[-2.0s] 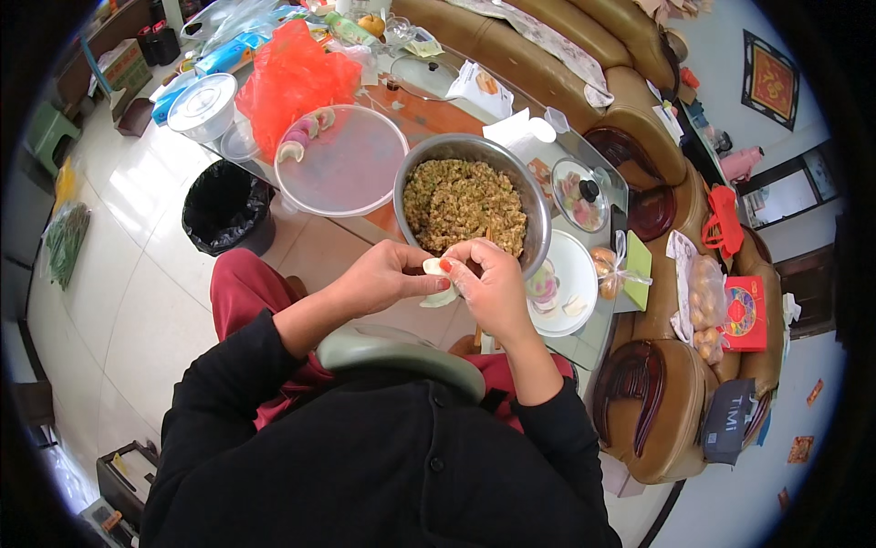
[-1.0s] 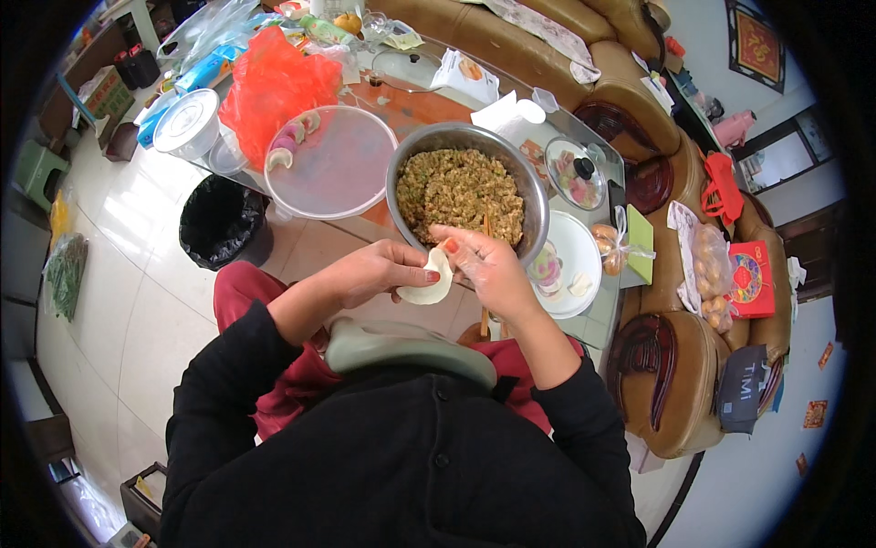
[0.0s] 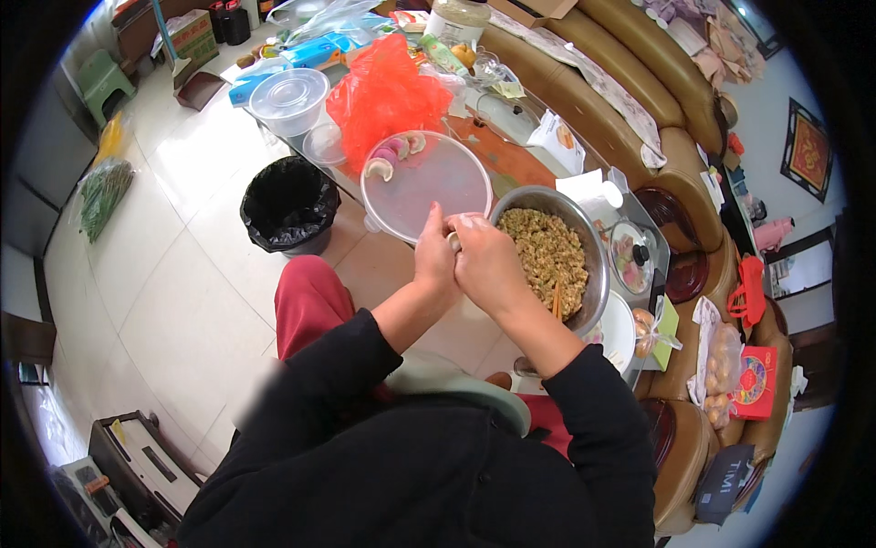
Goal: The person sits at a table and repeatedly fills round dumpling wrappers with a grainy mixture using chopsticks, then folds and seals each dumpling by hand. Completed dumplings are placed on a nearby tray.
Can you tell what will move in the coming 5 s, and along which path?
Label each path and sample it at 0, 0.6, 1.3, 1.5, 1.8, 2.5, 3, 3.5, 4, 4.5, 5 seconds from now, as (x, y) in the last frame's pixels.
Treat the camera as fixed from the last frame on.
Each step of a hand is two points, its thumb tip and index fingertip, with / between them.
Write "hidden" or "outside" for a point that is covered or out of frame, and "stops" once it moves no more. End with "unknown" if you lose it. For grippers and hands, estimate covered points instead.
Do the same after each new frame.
white dumpling: (453, 242) (391, 189) (378, 186) stops
white dumpling wrapper: hidden hidden hidden hidden hidden (601, 359) (609, 313) (569, 303) (526, 285) (469, 277) (482, 270)
pair of wooden chopsticks: (557, 304) (557, 304) (557, 304) (557, 304) (557, 304) (557, 304) (557, 304) (557, 304) (557, 304) (623, 312) (609, 303)
left hand: (434, 208)/(477, 217) (330, 188)/(352, 181) (343, 185)/(365, 183) (341, 186)/(361, 184) (322, 186)/(344, 186) (358, 198)/(379, 202) (598, 309)/(599, 294) (563, 279)/(568, 283) (534, 270)/(535, 271) (474, 252)/(476, 256) (483, 253)/(492, 255)
right hand: (462, 241)/(455, 232) (395, 196)/(396, 188) (399, 183)/(404, 173) (502, 157)/(501, 149) (671, 300)/(668, 294) (601, 357)/(612, 358) (620, 318)/(629, 301) (583, 306)/(589, 286) (570, 348)/(569, 314) (621, 315)/(621, 310) (618, 299)/(610, 301)

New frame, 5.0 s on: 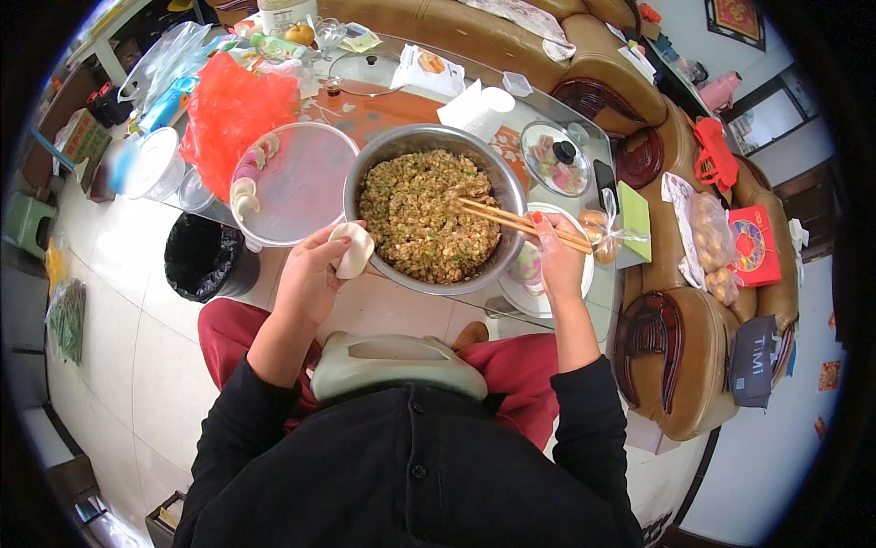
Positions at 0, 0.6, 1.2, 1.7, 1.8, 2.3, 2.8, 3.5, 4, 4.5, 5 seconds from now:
white dumpling wrapper: (352, 249) (395, 222) (402, 234) (410, 247) (414, 247) (391, 254) (378, 261) (386, 254) (403, 248) (412, 252) (407, 244)
pair of wooden chopsticks: (526, 225) (514, 246) (468, 302) (509, 260) (502, 264) (532, 243) (507, 226) (526, 236) (509, 265) (501, 267) (505, 261)
left hand: (342, 233)/(358, 228) (375, 192)/(398, 197) (372, 199)/(407, 214) (384, 202)/(425, 222) (386, 205)/(425, 226) (386, 270)/(398, 230) (373, 279)/(386, 236) (365, 264)/(389, 231) (378, 247)/(407, 223) (385, 243)/(422, 230) (396, 267)/(424, 225)
right hand: (538, 215)/(531, 220) (547, 255)/(542, 254) (486, 352)/(494, 336) (573, 257)/(556, 262) (564, 253)/(548, 260) (577, 236)/(567, 239) (542, 218)/(533, 220) (549, 224)/(542, 229) (555, 278)/(551, 276) (571, 258)/(557, 264) (570, 250)/(553, 257)

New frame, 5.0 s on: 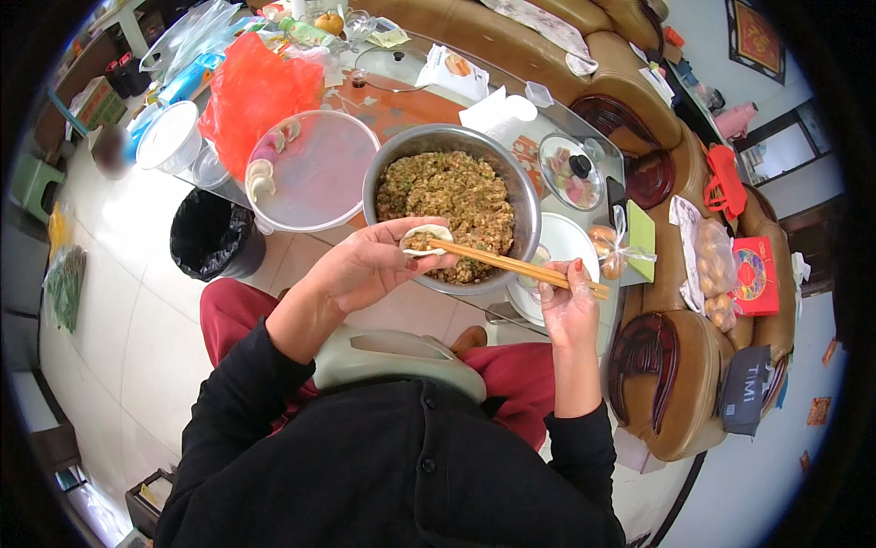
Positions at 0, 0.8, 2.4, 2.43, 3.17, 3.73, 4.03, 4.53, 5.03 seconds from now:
white dumpling wrapper: (426, 240) (444, 229) (458, 252) (457, 246) (462, 257) (469, 267) (481, 271) (479, 251) (470, 241)
pair of wooden chopsticks: (517, 266) (484, 301) stops
left hand: (413, 262)/(443, 223) (443, 223)/(454, 212) (456, 253)/(466, 224) (456, 253)/(465, 222) (446, 258)/(452, 243) (456, 250)/(453, 251) (475, 247)/(466, 251) (471, 231)/(462, 241) (459, 224)/(455, 233)
right hand: (580, 262)/(564, 267) (471, 252)/(480, 237) (482, 253)/(487, 246) (480, 254)/(484, 245) (479, 261)/(481, 250) (480, 252)/(475, 245) (489, 244)/(480, 243) (492, 237)/(483, 234) (494, 236)/(486, 235)

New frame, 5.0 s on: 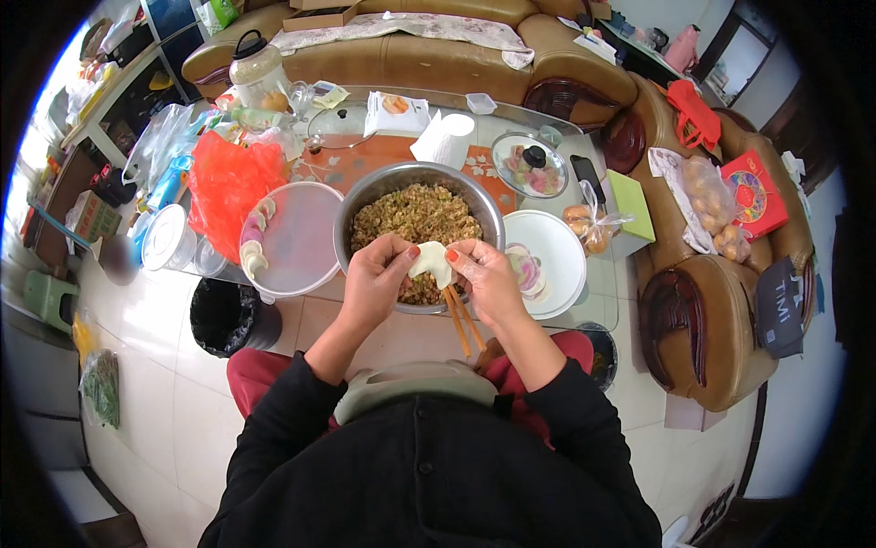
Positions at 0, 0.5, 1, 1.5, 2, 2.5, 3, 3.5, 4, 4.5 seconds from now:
white dumpling wrapper: (431, 262) (423, 246) (417, 230) (409, 233) (400, 249) (385, 255) (374, 248) (306, 250) (262, 277) (246, 274)
left hand: (415, 250)/(415, 259) (404, 251)/(410, 234) (402, 253)/(409, 226) (401, 243)/(412, 224) (397, 246)/(410, 234) (391, 240)/(405, 243) (390, 263)/(392, 238) (343, 276)/(319, 244) (261, 287)/(258, 279) (264, 288)/(262, 279)
right hand: (451, 250)/(445, 252) (451, 242)/(447, 234) (451, 240)/(444, 204) (444, 247)/(440, 241) (433, 235)/(434, 236) (410, 253)/(407, 220) (406, 248)/(397, 229) (340, 243)/(330, 231) (283, 271)/(279, 265) (308, 215)/(301, 202)

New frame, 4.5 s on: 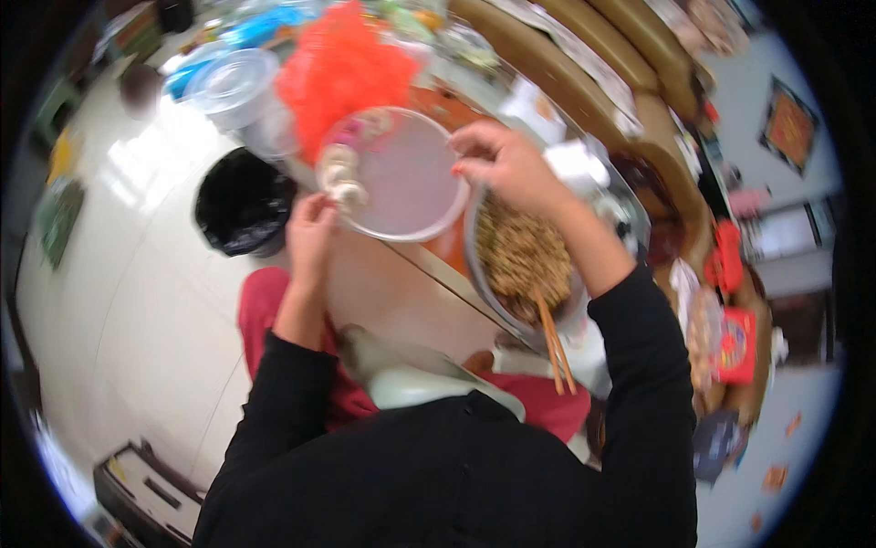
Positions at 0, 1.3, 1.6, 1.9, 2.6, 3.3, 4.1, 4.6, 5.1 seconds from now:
pink and green marbled wrapper: hidden (576, 317) (602, 287) (590, 276) (576, 302) (528, 271) (488, 291) (490, 266) (497, 247)
pair of wooden chopsticks: (553, 342) (553, 342) (553, 342) (553, 342) (553, 342) (553, 342) (606, 258) (589, 280) (603, 292)
left hand: (331, 205)/(329, 193) (497, 281)/(500, 271) (548, 280)/(551, 266) (388, 235)/(361, 237) (321, 192)/(310, 190) (515, 243)/(531, 244) (489, 275)/(494, 269) (482, 246)/(495, 242) (492, 225)/(500, 224)
right hand: (465, 171)/(459, 151) (598, 310)/(602, 312) (615, 289)/(620, 279) (606, 274)/(607, 262) (590, 296)/(590, 288) (560, 277)/(558, 255) (602, 254)/(602, 252) (608, 276)/(598, 274) (621, 287)/(611, 287)

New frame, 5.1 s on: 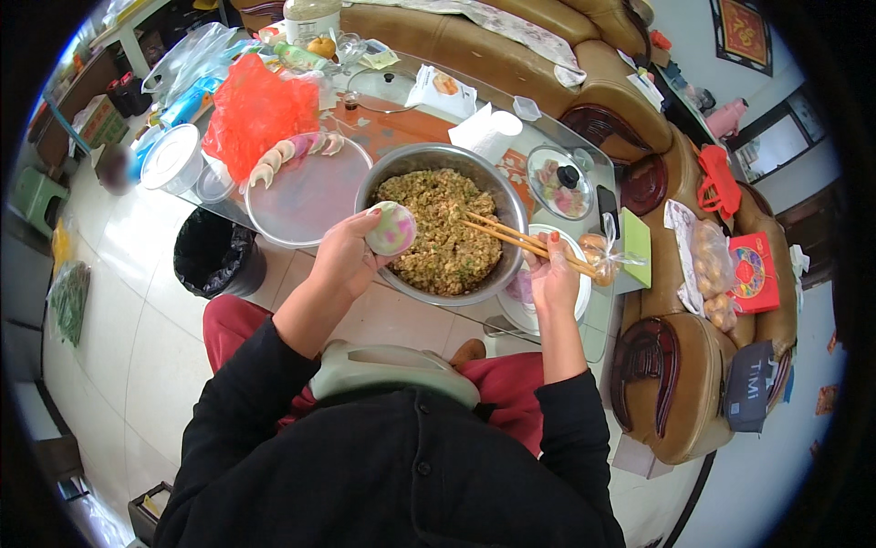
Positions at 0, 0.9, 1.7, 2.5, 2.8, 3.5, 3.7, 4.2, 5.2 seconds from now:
pink and green marbled wrapper: (390, 229) (367, 237) (370, 241) (390, 236) (397, 235) (415, 253) (416, 258) (419, 265) (414, 266)
pair of wooden chopsticks: (534, 245) (516, 251) (535, 249) (531, 242) (535, 246) (513, 256) (523, 256) (499, 258) (494, 265)
left hand: (375, 210)/(391, 206) (348, 219)/(367, 213) (353, 223)/(371, 219) (371, 216)/(391, 213) (381, 215)/(398, 212) (396, 214)/(418, 217) (394, 217)/(419, 225) (393, 220)/(419, 231) (390, 222)/(427, 243)
right hand: (558, 235)/(549, 239) (540, 242)/(532, 241) (546, 235)/(538, 240) (565, 237)/(553, 237) (569, 239)/(555, 240) (553, 241)/(540, 245) (572, 243)/(563, 249) (561, 244)/(551, 252) (543, 241)/(534, 244)

